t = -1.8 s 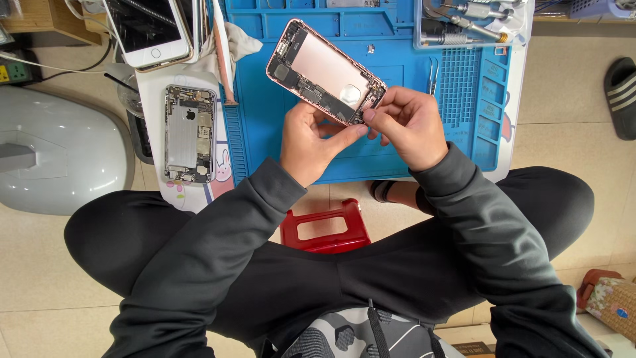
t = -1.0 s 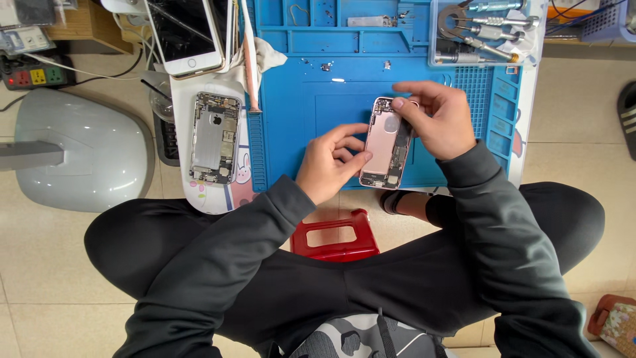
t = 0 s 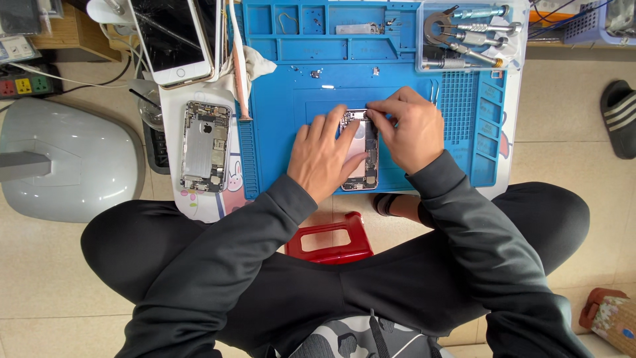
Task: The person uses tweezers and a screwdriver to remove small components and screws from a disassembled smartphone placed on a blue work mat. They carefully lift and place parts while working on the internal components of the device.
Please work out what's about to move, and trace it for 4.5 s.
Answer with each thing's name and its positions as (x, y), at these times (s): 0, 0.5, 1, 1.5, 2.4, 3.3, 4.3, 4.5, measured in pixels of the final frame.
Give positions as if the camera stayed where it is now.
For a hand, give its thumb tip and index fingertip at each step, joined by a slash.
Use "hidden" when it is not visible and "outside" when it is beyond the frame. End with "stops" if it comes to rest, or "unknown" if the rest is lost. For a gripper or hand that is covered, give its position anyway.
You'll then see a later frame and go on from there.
curved metal tweezers: (434, 94) (432, 114) (427, 82) (406, 84) (405, 85) (412, 82) (426, 124) (411, 123)
small silver metal bracket: (376, 72) (376, 72) (376, 72) (376, 72) (373, 73) (383, 69) (384, 109) (373, 112)
left hand: (367, 152)/(356, 122) (367, 150)/(357, 116) (365, 150)/(360, 115) (366, 152)/(362, 117) (378, 115)/(362, 72) (376, 114)/(369, 72) (321, 121)/(289, 156) (327, 122)/(314, 134)
right hand: (375, 106)/(373, 103) (426, 103)/(450, 114) (417, 82)/(415, 76) (409, 76)/(401, 81) (403, 78)/(399, 86) (409, 76)/(406, 78) (415, 113)/(410, 115) (403, 111)/(397, 114)

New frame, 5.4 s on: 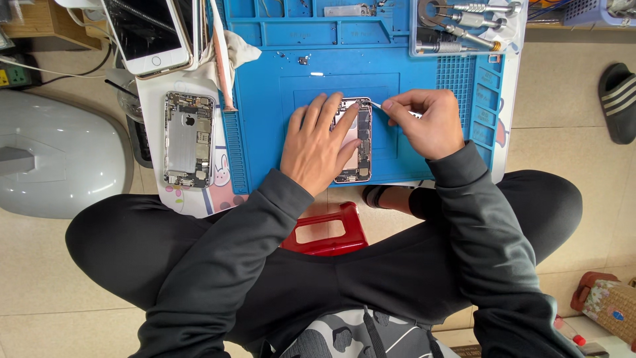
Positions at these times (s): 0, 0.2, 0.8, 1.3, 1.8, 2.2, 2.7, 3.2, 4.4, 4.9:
left hand: (360, 140)/(356, 108) (356, 136)/(356, 107) (356, 136)/(355, 109) (354, 133)/(359, 106) (350, 131)/(357, 106) stops

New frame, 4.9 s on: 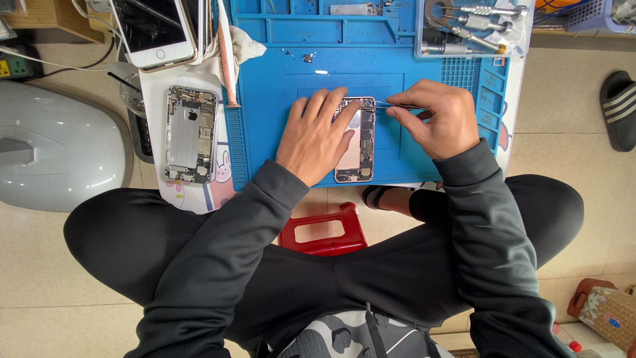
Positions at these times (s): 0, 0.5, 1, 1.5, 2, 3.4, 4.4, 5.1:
curved metal tweezers: (404, 106) (405, 107) (398, 91) stops
right hand: (391, 107)/(391, 102) (392, 106)/(390, 100) (378, 92)/(378, 91) (372, 97)/(373, 96) (372, 99)/(373, 96) (372, 99)/(374, 96) (373, 100)/(374, 95) (370, 97)/(371, 100)

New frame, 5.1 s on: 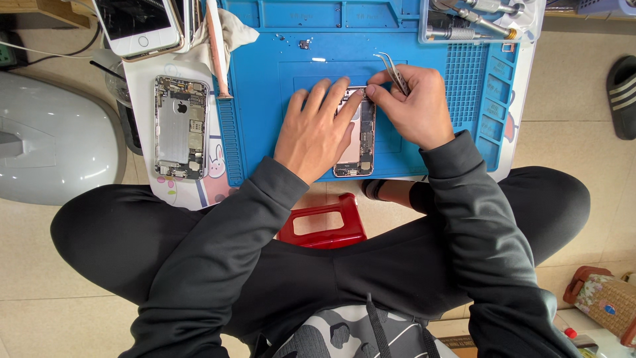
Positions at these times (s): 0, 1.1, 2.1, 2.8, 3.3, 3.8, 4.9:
curved metal tweezers: (399, 79) (396, 81) (396, 80) (396, 81) (404, 63) (441, 49) (411, 53)
right hand: (371, 86)/(372, 90) (370, 87)/(373, 90) (369, 87)/(372, 90) (373, 86)/(373, 84) (403, 62)/(409, 32) (416, 49)/(413, 43) (392, 46)/(388, 44)

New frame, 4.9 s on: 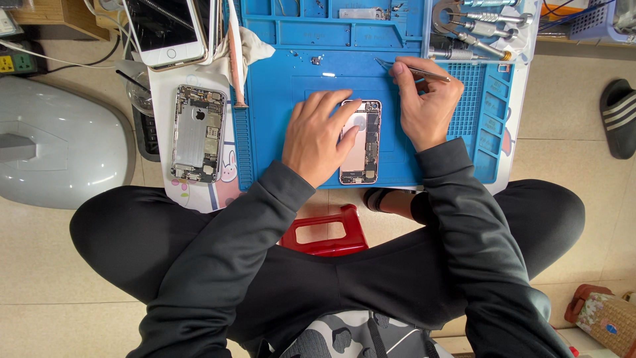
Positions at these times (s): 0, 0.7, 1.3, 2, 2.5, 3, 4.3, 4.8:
rose gold opened phone housing: (360, 142) (360, 142) (360, 142) (360, 142) (354, 138) (333, 118) stops
curved metal tweezers: (415, 71) (415, 70) (415, 70) (419, 72) (428, 73) (439, 112) (421, 103) (420, 103)
left hand: (355, 125)/(359, 102) (346, 110)/(349, 93) (348, 113)/(351, 96) (392, 168)/(374, 107) (369, 164)/(368, 123) (341, 144)/(342, 123) (366, 103)/(363, 102) (365, 103)/(362, 108)
right hand: (399, 64)/(394, 62) (400, 62)/(396, 60) (398, 64)/(395, 62) (401, 65)/(396, 65) (410, 65)/(404, 67) (423, 105)/(415, 109) (406, 95)/(398, 101) (405, 94)/(398, 100)

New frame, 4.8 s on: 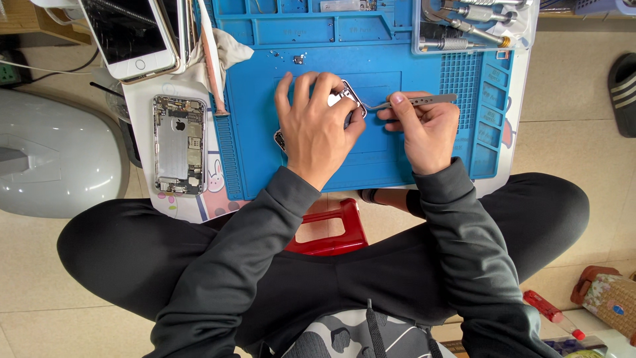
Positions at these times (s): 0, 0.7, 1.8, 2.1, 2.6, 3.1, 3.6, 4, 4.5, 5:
rose gold opened phone housing: (320, 117) (320, 118) (318, 119) (317, 120) (319, 119) (317, 119) (318, 120) (321, 127) stops
curved metal tweezers: (411, 101) (412, 100) (411, 101) (409, 98) (407, 97) (406, 98) (411, 104) (410, 116) (399, 132) (396, 130)
left hand: (353, 105)/(350, 110) (355, 107)/(350, 108) (353, 107)/(348, 111) (355, 108)/(346, 113) (353, 111)/(346, 115) (353, 111)/(347, 115) (352, 113)/(346, 115) (356, 123)/(352, 126) stops
right hand: (395, 92)/(388, 99) (397, 92)/(389, 98) (395, 94)/(388, 101) (392, 93)/(384, 103) (390, 92)/(382, 98) (387, 94)/(381, 100) (393, 100)/(393, 99) (391, 113)/(390, 111) (382, 127)/(381, 128) (380, 124)/(378, 126)

